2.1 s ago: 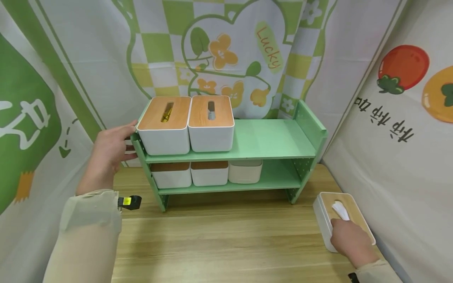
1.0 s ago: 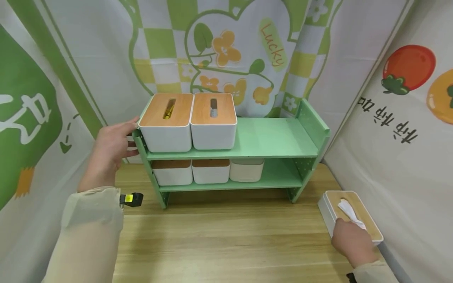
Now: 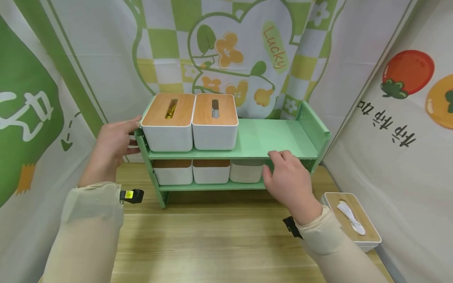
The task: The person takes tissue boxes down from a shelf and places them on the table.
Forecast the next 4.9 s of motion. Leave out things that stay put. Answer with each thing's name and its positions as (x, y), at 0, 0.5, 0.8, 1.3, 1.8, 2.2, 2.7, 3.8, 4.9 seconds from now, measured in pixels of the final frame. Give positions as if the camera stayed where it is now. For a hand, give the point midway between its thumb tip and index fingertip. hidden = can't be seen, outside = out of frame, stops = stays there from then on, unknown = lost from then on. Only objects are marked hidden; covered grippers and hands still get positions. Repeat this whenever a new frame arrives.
wood-lidded white tissue box with grey contents: (215, 121) (215, 121) (215, 121) (221, 122) (226, 123) (227, 123) (236, 126) (279, 129) (297, 131)
right hand: (261, 161) (222, 143) (203, 139) (205, 138) (205, 138) (208, 137) (215, 138) (255, 139) (281, 140)

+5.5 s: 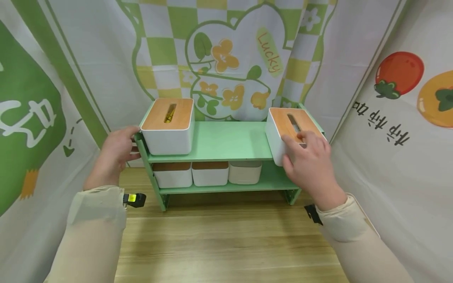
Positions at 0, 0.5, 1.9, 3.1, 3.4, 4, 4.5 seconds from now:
wood-lidded white tissue box with grey contents: (292, 136) (292, 136) (286, 143) (287, 143) (287, 144) (288, 147) (287, 149)
right hand: (278, 147) (280, 151) (272, 161) (300, 149) (300, 148) (298, 148) (295, 151)

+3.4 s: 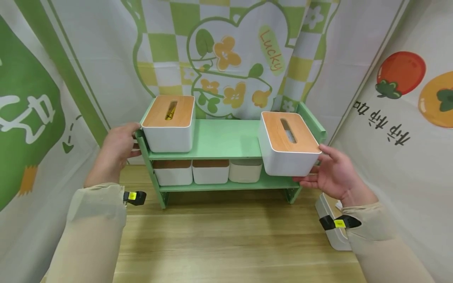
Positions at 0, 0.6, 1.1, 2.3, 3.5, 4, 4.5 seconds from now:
wood-lidded white tissue box with grey contents: (289, 143) (290, 146) (289, 148) (280, 179) (259, 223) (258, 230) (256, 232)
right hand: (302, 147) (300, 147) (296, 150) (291, 178) (269, 218) (267, 224) (263, 227)

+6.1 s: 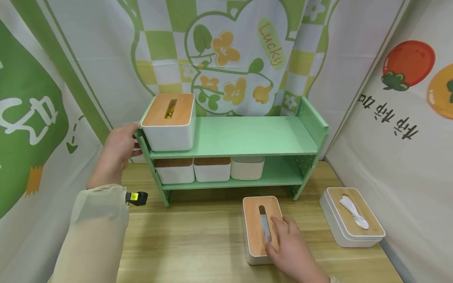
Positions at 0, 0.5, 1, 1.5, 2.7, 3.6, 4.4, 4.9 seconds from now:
wood-lidded white tissue box with grey contents: (264, 230) (264, 228) (272, 225) (284, 223) (311, 220) (319, 219) stops
right hand: (261, 229) (253, 250) (261, 247) (273, 245) (294, 237) (304, 236) stops

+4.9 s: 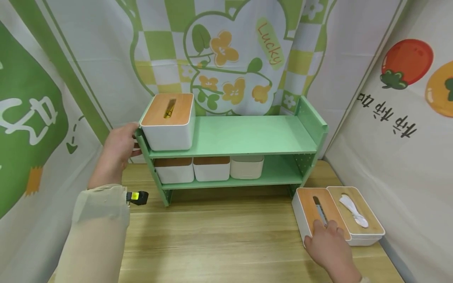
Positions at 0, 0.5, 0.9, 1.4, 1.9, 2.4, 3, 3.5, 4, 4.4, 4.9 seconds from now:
wood-lidded white tissue box with yellow contents: (168, 121) (168, 121) (168, 121) (168, 121) (168, 121) (171, 122) (172, 123) (175, 124) (184, 124) (201, 124) (218, 123)
right hand: (304, 233) (281, 204) (246, 171) (208, 146) (180, 138) (173, 134) (161, 136) (159, 138) (165, 140) (181, 139) (200, 137)

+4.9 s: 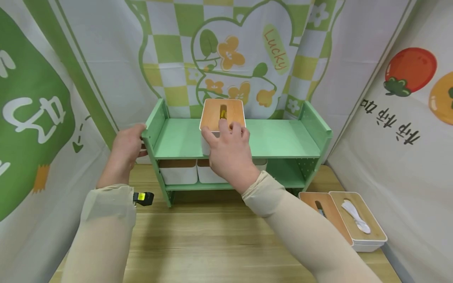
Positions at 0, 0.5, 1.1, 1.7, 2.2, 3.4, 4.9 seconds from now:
wood-lidded white tissue box with yellow contents: (223, 126) (246, 126) (276, 128) (294, 129) (297, 129) (298, 135) (300, 141)
right hand: (206, 139) (229, 140) (257, 139) (275, 139) (278, 141) (304, 141) (313, 140)

